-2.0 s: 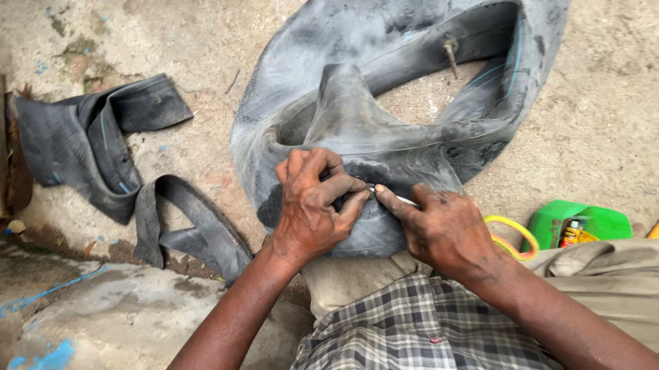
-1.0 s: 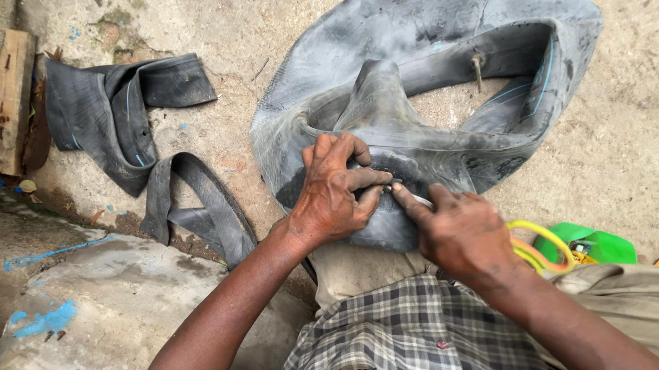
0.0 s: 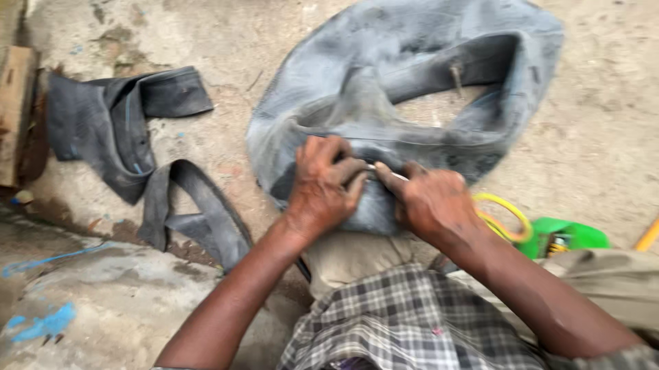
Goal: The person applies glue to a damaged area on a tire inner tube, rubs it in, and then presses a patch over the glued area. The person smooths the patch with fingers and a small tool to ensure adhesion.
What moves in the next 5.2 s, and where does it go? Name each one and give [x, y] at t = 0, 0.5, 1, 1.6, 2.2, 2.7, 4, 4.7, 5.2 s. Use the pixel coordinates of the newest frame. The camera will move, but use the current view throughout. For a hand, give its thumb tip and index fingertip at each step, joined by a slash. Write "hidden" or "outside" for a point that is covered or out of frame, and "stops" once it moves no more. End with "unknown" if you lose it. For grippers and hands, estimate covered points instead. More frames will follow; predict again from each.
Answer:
scissors with yellow and orange handles: [458, 202] [455, 186] [452, 185] [465, 196] [457, 183] [465, 197] [461, 193] [462, 212] [461, 204]
large grey inner tube: [402, 111] [395, 113] [394, 113] [385, 107] [384, 112] [385, 109] [393, 112] [391, 110] [388, 113]
left hand: [363, 179]/[361, 170] [370, 181]/[364, 164] [409, 230]/[370, 181] [414, 236]/[374, 184] [421, 239]/[375, 181] [415, 244]/[371, 181] [361, 159]/[371, 161] [374, 157]/[381, 154] [377, 156]/[381, 152]
right hand: [406, 198]/[379, 165] [398, 178]/[381, 162] [398, 181]/[379, 163] [403, 190]/[376, 166] [401, 178]/[385, 160] [406, 192]/[375, 160] [404, 188]/[380, 169] [412, 198]/[390, 177] [407, 197]/[382, 175]

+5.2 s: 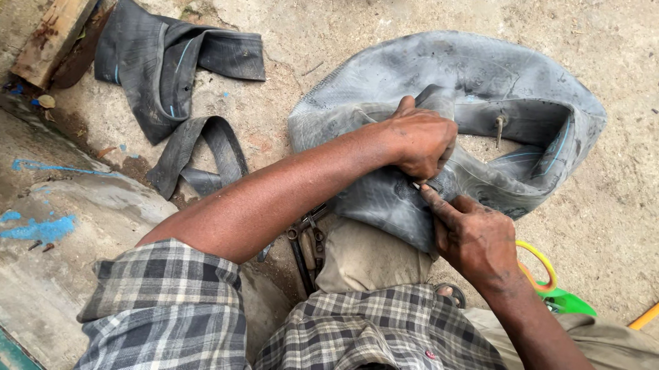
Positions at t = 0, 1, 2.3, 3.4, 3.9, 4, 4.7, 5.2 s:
scissors with yellow and orange handles: [490, 241] [489, 236] [488, 244] [486, 253] [494, 254] [495, 256] [482, 250] [472, 255]
large grey inner tube: [446, 136] [446, 136] [453, 138] [458, 140] [458, 140] [459, 139] [462, 143] [463, 147]
left hand: [421, 172]/[426, 170] [417, 168]/[425, 169] [410, 177]/[414, 178] [418, 189]/[413, 183] [420, 190]/[413, 186] [421, 190]/[414, 186] [414, 192]/[409, 186] [410, 189]/[404, 183]
right hand: [437, 219]/[421, 191] [441, 215]/[423, 188] [442, 223]/[424, 188] [443, 230]/[425, 196] [447, 229]/[432, 202] [447, 232]/[430, 202] [441, 222]/[434, 196] [434, 223]/[421, 193]

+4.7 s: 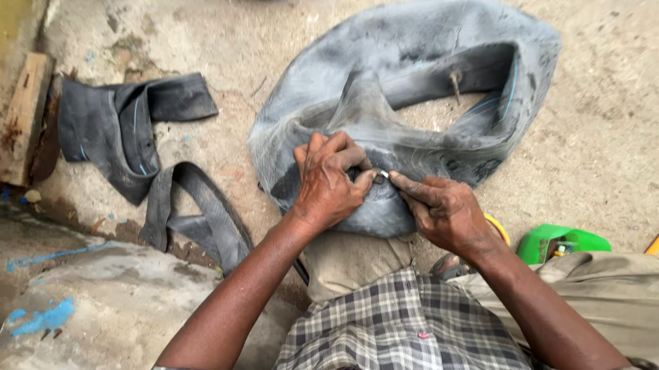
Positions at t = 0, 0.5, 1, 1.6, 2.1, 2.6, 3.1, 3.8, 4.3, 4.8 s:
scissors with yellow and orange handles: [453, 214] [449, 221] [448, 218] [451, 208] [449, 212] [473, 218] [452, 214] [470, 216] [459, 207] [466, 214]
large grey inner tube: [402, 115] [403, 119] [408, 117] [409, 117] [408, 117] [396, 118] [396, 116] [386, 117] [394, 120] [396, 119]
left hand: [371, 177]/[364, 173] [366, 175]/[358, 172] [366, 177]/[359, 175] [362, 180]/[356, 171] [355, 188]/[357, 173] [362, 193]/[363, 187] [362, 188]/[363, 182] stops
right hand: [409, 197]/[392, 175] [404, 200]/[382, 175] [405, 197]/[389, 176] [405, 198]/[382, 172] [402, 199]/[385, 178] [418, 223]/[379, 190] [409, 200]/[389, 179] [409, 215]/[378, 181] [413, 197]/[390, 176] [410, 205]/[382, 175]

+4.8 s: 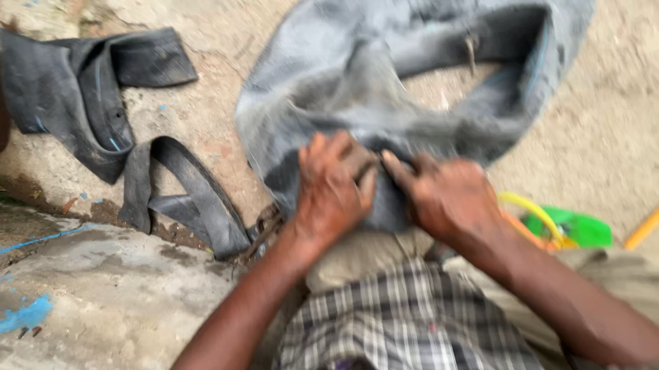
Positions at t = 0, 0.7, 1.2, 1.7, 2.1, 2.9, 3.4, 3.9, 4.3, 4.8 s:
scissors with yellow and orange handles: [480, 203] [472, 186] [482, 180] [499, 174] [489, 171] [486, 184] [491, 172] [519, 175] [515, 182] [498, 179]
large grey inner tube: [410, 95] [407, 94] [403, 94] [388, 92] [383, 89] [380, 94] stops
left hand: [371, 171]/[370, 164] [378, 168]/[362, 144] [381, 162]/[366, 134] [441, 232]/[400, 172] [449, 229]/[401, 174] [448, 224]/[400, 163] [451, 223]/[403, 164] [452, 225]/[402, 169] [451, 228]/[405, 173] [452, 222]/[403, 169]
right hand: [419, 191]/[389, 157] [415, 178]/[390, 155] [417, 175]/[386, 151] [434, 165]/[410, 143] [432, 174]/[401, 151] [428, 167]/[405, 146] [432, 172]/[398, 149] [447, 179]/[402, 151] [434, 187]/[398, 151] [434, 175]/[407, 154]

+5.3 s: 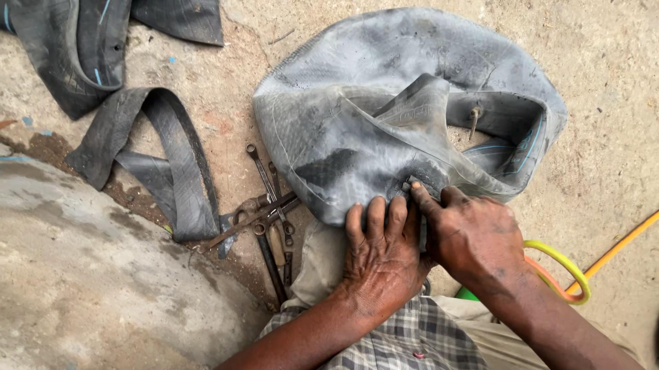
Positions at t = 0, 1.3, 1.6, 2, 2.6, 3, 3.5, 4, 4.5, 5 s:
scissors with yellow and orange handles: [507, 245] [499, 238] [502, 238] [509, 230] [503, 244] [496, 233] [489, 227] [507, 230] [487, 221] [485, 227]
large grey inner tube: [409, 123] [409, 124] [410, 122] [409, 127] [413, 124] [414, 129] [416, 128] [413, 125] [420, 133] [420, 132]
left hand: [443, 252]/[415, 200] [444, 254]/[413, 197] [440, 258]/[412, 204] [441, 255]/[415, 192] [440, 259]/[412, 198] [429, 256]/[409, 193] [436, 259]/[410, 197] [437, 265]/[412, 199] [428, 261]/[406, 192] [430, 259]/[407, 194]
right hand: [435, 230]/[413, 183] [434, 217]/[415, 186] [428, 224]/[408, 183] [448, 206]/[433, 185] [434, 225]/[410, 187] [436, 208]/[415, 182] [437, 208]/[422, 181] [445, 222]/[414, 186] [429, 203]/[406, 178] [431, 199]/[419, 178]

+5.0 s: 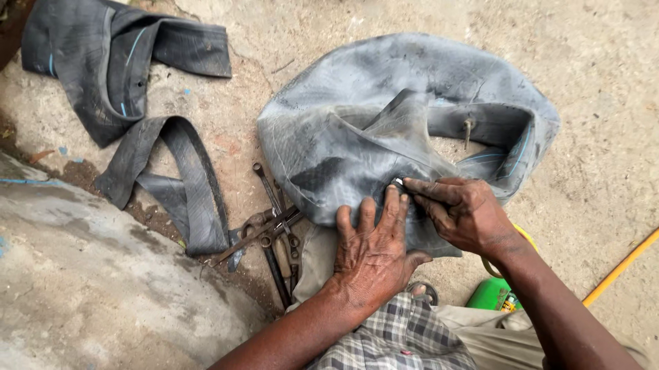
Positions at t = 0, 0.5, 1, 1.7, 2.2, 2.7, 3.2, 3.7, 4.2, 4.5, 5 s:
scissors with yellow and orange handles: [474, 224] [479, 229] [477, 250] [470, 253] [458, 260] [456, 263] [451, 267] [449, 269] [446, 266] stops
large grey inner tube: [407, 140] [408, 135] [422, 144] [434, 147] [440, 152] [446, 153] [435, 160] [445, 156] stops
left hand: [427, 260]/[399, 198] [423, 263]/[396, 203] [417, 260]/[394, 195] [409, 277]/[397, 209] [397, 274]/[391, 202] [398, 280]/[388, 203] [383, 278]/[382, 202] [390, 279]/[385, 202] [375, 272]/[381, 199] [384, 274]/[384, 198] [370, 266]/[381, 194]
right hand: [421, 201]/[408, 181] [414, 208]/[395, 178] [435, 218]/[426, 196] [423, 229]/[414, 206] [406, 236]/[400, 198] [413, 231]/[407, 209] [402, 235]/[396, 203] [406, 235]/[402, 213] [402, 234]/[397, 201] [406, 233]/[401, 210] [397, 233]/[388, 199]

